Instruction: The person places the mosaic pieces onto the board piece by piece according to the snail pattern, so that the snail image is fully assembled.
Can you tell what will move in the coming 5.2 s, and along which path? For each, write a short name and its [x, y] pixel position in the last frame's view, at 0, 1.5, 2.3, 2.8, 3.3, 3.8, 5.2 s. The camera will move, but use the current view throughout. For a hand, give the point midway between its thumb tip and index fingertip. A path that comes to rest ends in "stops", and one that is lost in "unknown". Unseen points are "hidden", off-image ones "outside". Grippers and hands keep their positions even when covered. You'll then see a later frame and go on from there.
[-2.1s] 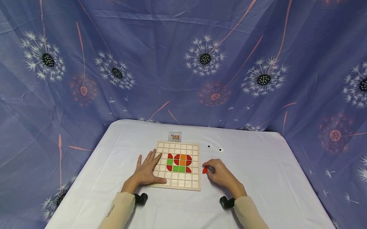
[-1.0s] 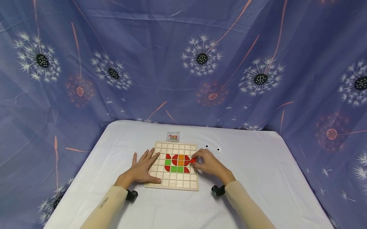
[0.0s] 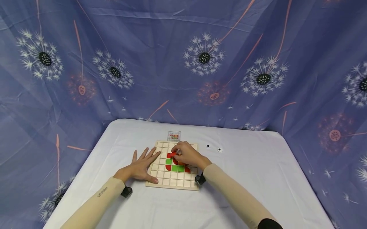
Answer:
red quarter-circle mosaic piece: [173, 155] [164, 156] stops
white eye piece with black dot: [208, 146] [208, 146] [208, 146] [208, 146] [208, 147] [208, 147] [183, 146]
right hand: [172, 156] [162, 157] [189, 146] [208, 145] [209, 146] [208, 147] [182, 147]

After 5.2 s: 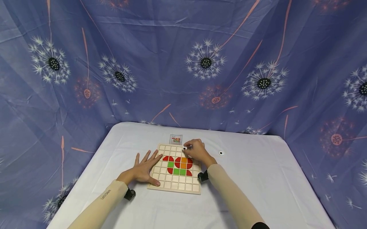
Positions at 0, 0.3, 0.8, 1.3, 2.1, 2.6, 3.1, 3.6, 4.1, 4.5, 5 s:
white eye piece with black dot: [185, 148] [178, 151] [172, 153] stops
white eye piece with black dot: [221, 153] [221, 153] [221, 153] [221, 153] [221, 153] [221, 153] [221, 153] [221, 153] [221, 153] [218, 151] [206, 148]
right hand: [183, 149] [177, 151] [171, 154] [170, 154] [180, 150] [203, 148] [220, 148] [224, 151] [222, 154] [217, 153] [206, 149]

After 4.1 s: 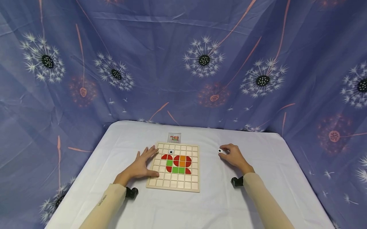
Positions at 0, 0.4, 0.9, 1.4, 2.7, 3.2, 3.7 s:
white eye piece with black dot: [220, 151] [217, 149] [205, 146] [192, 147] [165, 151] [164, 152] hidden
right hand: [220, 152] [216, 151] [205, 148] [191, 147] [164, 152] [164, 151] unknown

